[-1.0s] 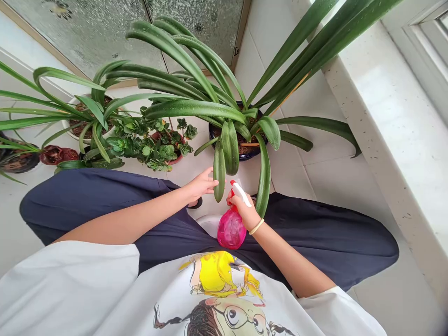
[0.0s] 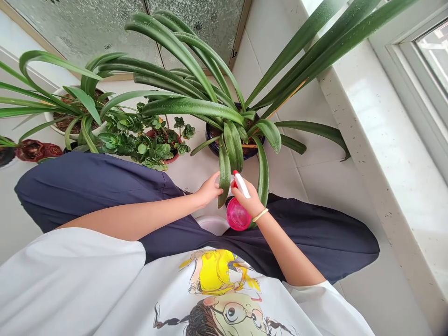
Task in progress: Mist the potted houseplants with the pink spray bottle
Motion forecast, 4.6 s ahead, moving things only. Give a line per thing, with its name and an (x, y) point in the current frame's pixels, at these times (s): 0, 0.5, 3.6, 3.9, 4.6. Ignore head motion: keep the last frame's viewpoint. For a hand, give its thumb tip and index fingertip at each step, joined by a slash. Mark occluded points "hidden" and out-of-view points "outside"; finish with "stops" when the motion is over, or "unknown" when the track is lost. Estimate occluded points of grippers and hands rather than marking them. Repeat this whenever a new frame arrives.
pink spray bottle: (239, 208) (241, 193) (252, 182) (240, 189) (238, 186)
left hand: (227, 193)/(224, 173) (226, 195)/(225, 174) (191, 165)/(185, 156) (194, 157)/(183, 145) (225, 179)/(228, 185)
right hand: (234, 188)/(234, 189) (233, 173)/(234, 175) (249, 164)/(244, 166) (238, 179)/(231, 175) (244, 164)/(243, 165)

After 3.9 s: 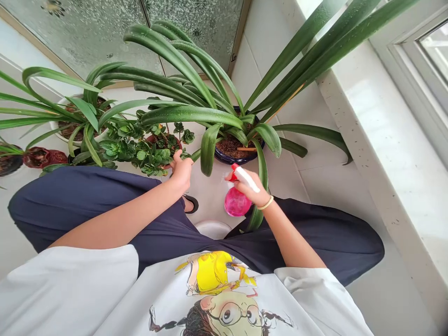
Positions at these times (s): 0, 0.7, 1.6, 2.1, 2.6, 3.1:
pink spray bottle: (238, 195) (238, 191) (235, 186) (233, 184) (237, 187) (241, 191)
left hand: (192, 162)/(182, 150) (225, 183)/(228, 190) (222, 187)/(225, 188) (218, 183)/(222, 187) (222, 185)/(227, 188) (228, 187)/(232, 191)
right hand: (236, 185)/(229, 180) (243, 168)/(242, 169) (232, 159)/(233, 162) (231, 156)/(232, 162) (236, 159)/(238, 162) (243, 162)/(246, 167)

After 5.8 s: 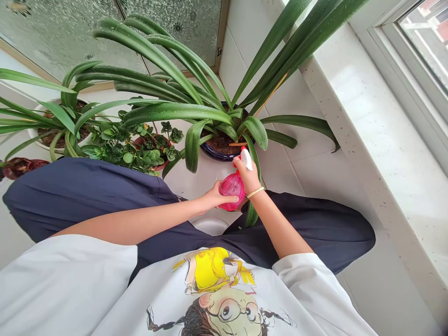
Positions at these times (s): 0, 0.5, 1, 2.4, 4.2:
pink spray bottle: (234, 186) (236, 185) (233, 184) (224, 171) (201, 142)
left hand: (240, 198)/(228, 185) (242, 196)/(235, 185) (239, 194)/(228, 185) (233, 191)/(218, 172) (209, 150)/(200, 146)
right hand: (234, 158)/(236, 163) (239, 155)/(241, 155) (230, 155)/(233, 157) (215, 145)/(218, 149) unknown

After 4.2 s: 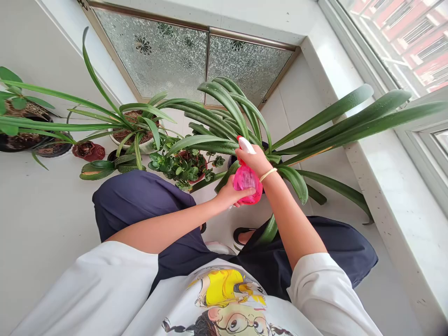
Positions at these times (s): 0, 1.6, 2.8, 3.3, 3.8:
pink spray bottle: (247, 178) (254, 179) (242, 158) (241, 143) (256, 142)
left hand: (256, 189)/(243, 180) (263, 193)/(249, 180) (250, 164)/(241, 159) (248, 143)/(244, 151) (259, 147)/(249, 146)

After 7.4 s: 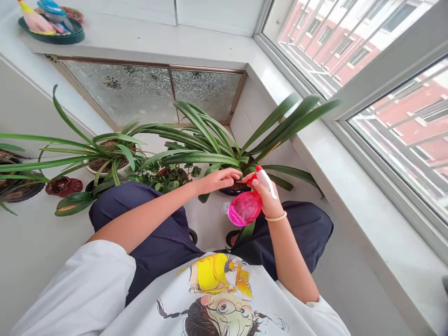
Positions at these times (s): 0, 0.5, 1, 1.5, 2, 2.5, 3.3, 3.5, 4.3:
pink spray bottle: (247, 203) (240, 220) (238, 217) (236, 213) (238, 213) (238, 210) (239, 212) stops
left hand: (236, 183)/(243, 176) (231, 209)/(243, 215) (232, 205)/(240, 212) (230, 201)/(236, 209) (231, 200)/(240, 209) (233, 197)/(240, 206) (233, 199)/(241, 208) stops
right hand: (250, 181)/(245, 180) (247, 199)/(244, 186) (241, 194)/(241, 192) (241, 190)/(239, 190) (245, 187)/(241, 187) (245, 185)/(243, 184) (247, 187)/(245, 185) (248, 189)/(248, 189) (248, 193)/(249, 192)

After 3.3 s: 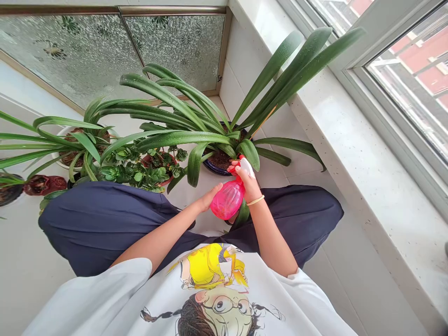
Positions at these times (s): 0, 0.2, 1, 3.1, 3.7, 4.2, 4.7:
pink spray bottle: (229, 195) (229, 196) (229, 198) (270, 188) (271, 184) (266, 171) (268, 169)
left hand: (223, 182)/(232, 189) (224, 182)/(232, 190) (223, 178)/(236, 190) (265, 185)/(271, 185) (259, 180)/(265, 180) (256, 168)/(261, 169) (254, 168)/(263, 169)
right hand: (235, 167)/(233, 165) (237, 169)/(237, 169) (237, 174)/(238, 173) (270, 166)/(275, 164) (275, 161)/(276, 158) (271, 140)/(273, 140) (266, 142)/(269, 141)

